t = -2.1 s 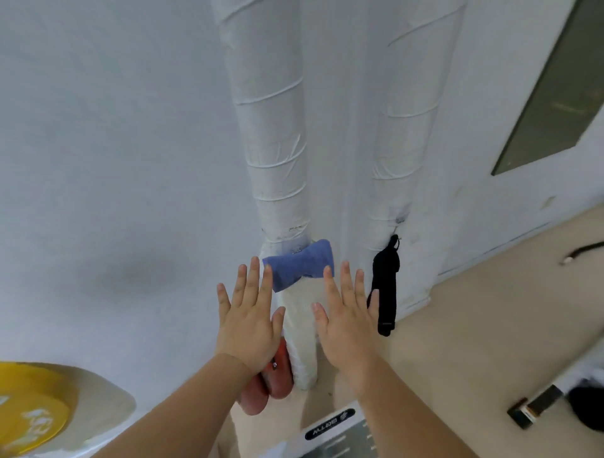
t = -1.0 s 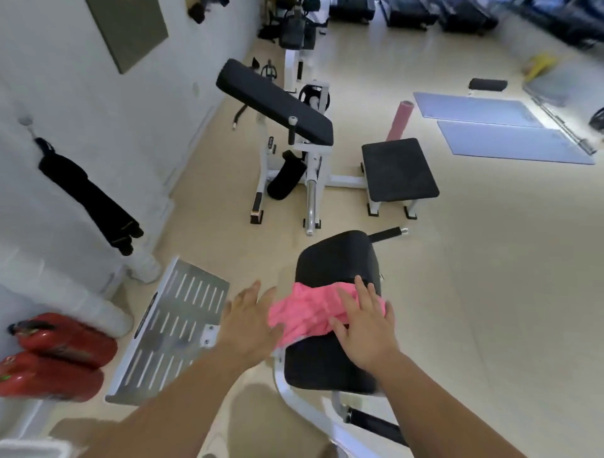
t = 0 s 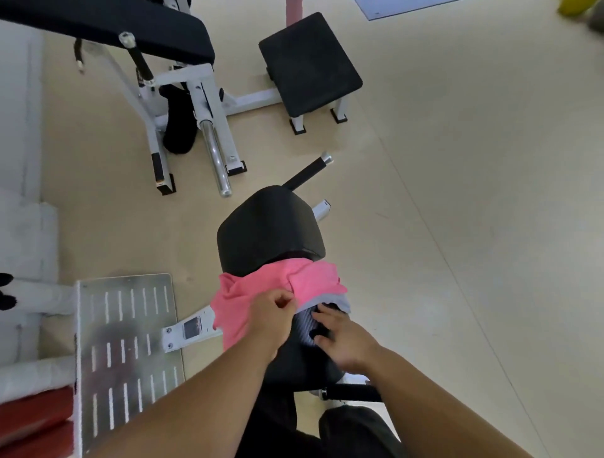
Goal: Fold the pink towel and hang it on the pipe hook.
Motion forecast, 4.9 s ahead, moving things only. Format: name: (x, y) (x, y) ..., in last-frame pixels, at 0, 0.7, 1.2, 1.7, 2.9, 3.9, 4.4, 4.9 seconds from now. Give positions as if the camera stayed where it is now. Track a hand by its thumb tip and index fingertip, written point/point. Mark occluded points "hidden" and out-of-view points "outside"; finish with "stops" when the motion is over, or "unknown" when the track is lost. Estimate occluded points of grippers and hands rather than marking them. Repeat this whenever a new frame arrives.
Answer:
pink towel: (264, 291) (265, 301) (246, 289) (231, 347) outside outside outside outside
left hand: (294, 301)/(297, 302) (240, 270)/(241, 282) (168, 339)/(166, 359) outside outside outside outside outside
right hand: (316, 335)/(314, 310) (261, 269)/(228, 242) (232, 308)/(273, 308) (311, 341)/(304, 364) outside outside outside outside

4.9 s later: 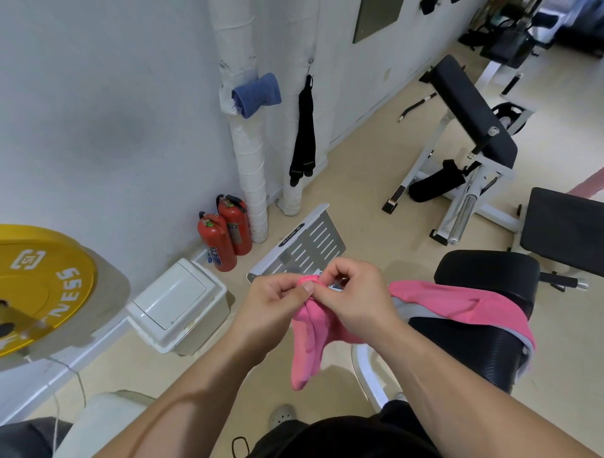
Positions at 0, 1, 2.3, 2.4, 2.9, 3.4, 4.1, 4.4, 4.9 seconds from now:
pink towel: (312, 329) (279, 291) (297, 297) (295, 297) (295, 306) (296, 298) (321, 258) (330, 280) (324, 232)
left hand: (309, 283)/(321, 284) (217, 243)/(228, 257) (265, 265)/(275, 273) (275, 272)/(285, 280) (278, 267)/(289, 279) (279, 267)/(294, 270) (281, 242)/(296, 205) (313, 243)/(341, 237) (296, 194)/(344, 182)
right hand: (307, 285)/(322, 290) (339, 299)/(345, 297) (322, 263)/(324, 247) (306, 266)/(310, 250) (301, 276)/(292, 256) (308, 280)/(312, 270) (346, 224)/(359, 199) (350, 223)/(362, 216) (337, 278)/(331, 265)

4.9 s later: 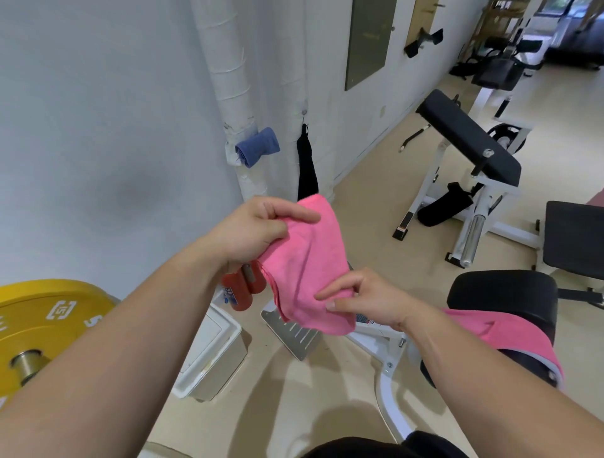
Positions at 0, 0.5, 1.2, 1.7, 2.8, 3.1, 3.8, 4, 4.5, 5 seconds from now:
pink towel: (308, 265) (293, 276) (302, 315) (286, 307) (334, 201) (325, 188) (288, 148) (281, 136) (270, 116) (317, 99)
left hand: (280, 234)/(317, 221) (229, 250)/(250, 225) (264, 317)/(274, 275) (281, 295)/(289, 274) (314, 194)/(298, 180) (300, 166)/(281, 163) (271, 148)/(275, 133) (270, 146)/(267, 119) (258, 121)/(252, 105) (316, 93)/(309, 93)
right hand: (326, 307)/(317, 294) (356, 309)/(347, 298) (335, 313)/(326, 279) (291, 295)/(284, 249) (352, 173)/(356, 150) (343, 170)/(343, 149) (303, 138)/(296, 129) (286, 135)/(286, 115) (278, 122)/(275, 94) (328, 102)/(325, 90)

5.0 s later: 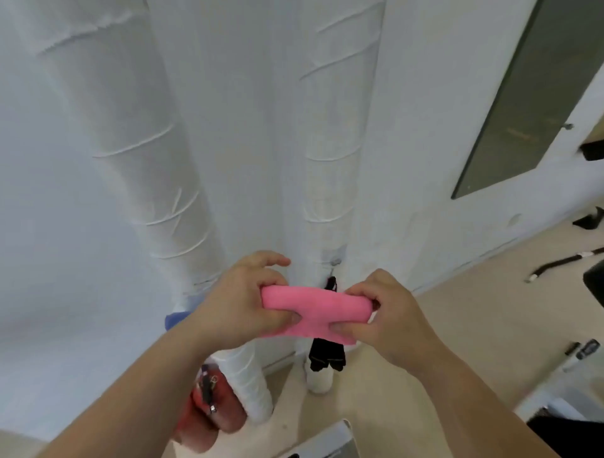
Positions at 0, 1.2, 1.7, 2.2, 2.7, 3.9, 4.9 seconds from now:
pink towel: (316, 310) outside outside outside outside outside outside
left hand: (298, 323)/(292, 304) outside outside outside outside outside (1, 266)/(3, 173)
right hand: (333, 333)/(338, 301) outside outside outside outside outside outside/(102, 213)

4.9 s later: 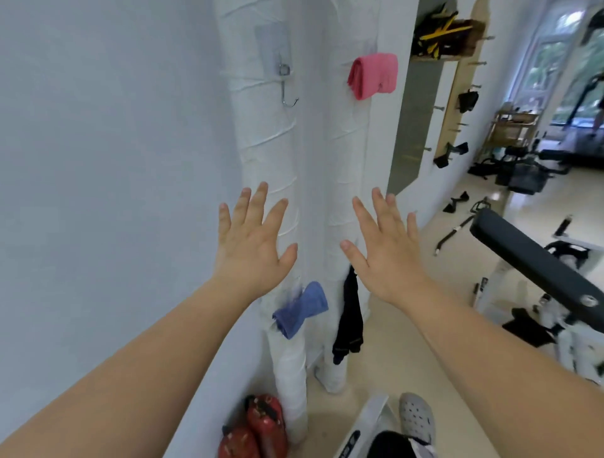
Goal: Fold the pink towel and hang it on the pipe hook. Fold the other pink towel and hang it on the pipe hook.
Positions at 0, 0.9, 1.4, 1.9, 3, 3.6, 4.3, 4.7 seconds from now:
left hand: (293, 241)/(280, 197) outside/(461, 436) outside outside outside outside outside outside
right hand: (347, 237)/(359, 196) outside outside outside outside outside outside outside

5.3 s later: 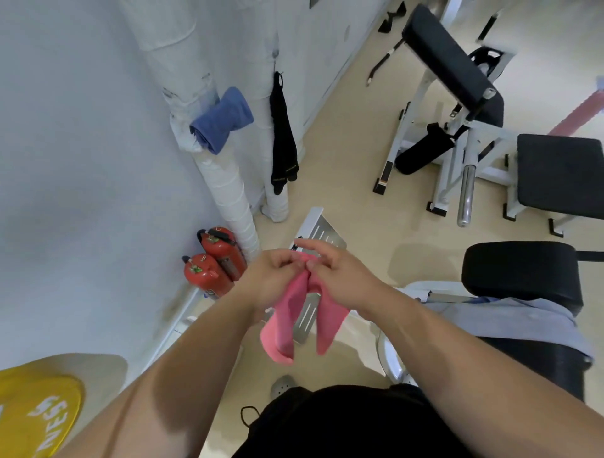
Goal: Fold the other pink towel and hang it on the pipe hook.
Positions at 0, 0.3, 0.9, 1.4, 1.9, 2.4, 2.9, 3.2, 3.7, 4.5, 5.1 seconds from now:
pink towel: (302, 300) (330, 297) (330, 266) (327, 291) (325, 288) (307, 286) (305, 264) (327, 246) (336, 275) (332, 290) (322, 292)
left hand: (303, 261)/(311, 268) (325, 271)/(322, 273) (325, 240)/(340, 242) (302, 253)/(317, 252) (319, 264)/(335, 257) (279, 238)/(298, 247) (234, 234)/(247, 244) (236, 218)/(253, 228) (261, 242)/(260, 251) (320, 257)/(344, 261) (309, 251)/(323, 260)
right hand: (311, 260)/(294, 246) (337, 246)/(334, 253) (349, 262)/(338, 237) (322, 263)/(328, 264) (322, 256)/(329, 261) (333, 301)/(343, 294) (386, 250)/(391, 256) (406, 232)/(411, 219) (409, 236)/(416, 246) (333, 266)/(324, 263) (346, 273)/(351, 266)

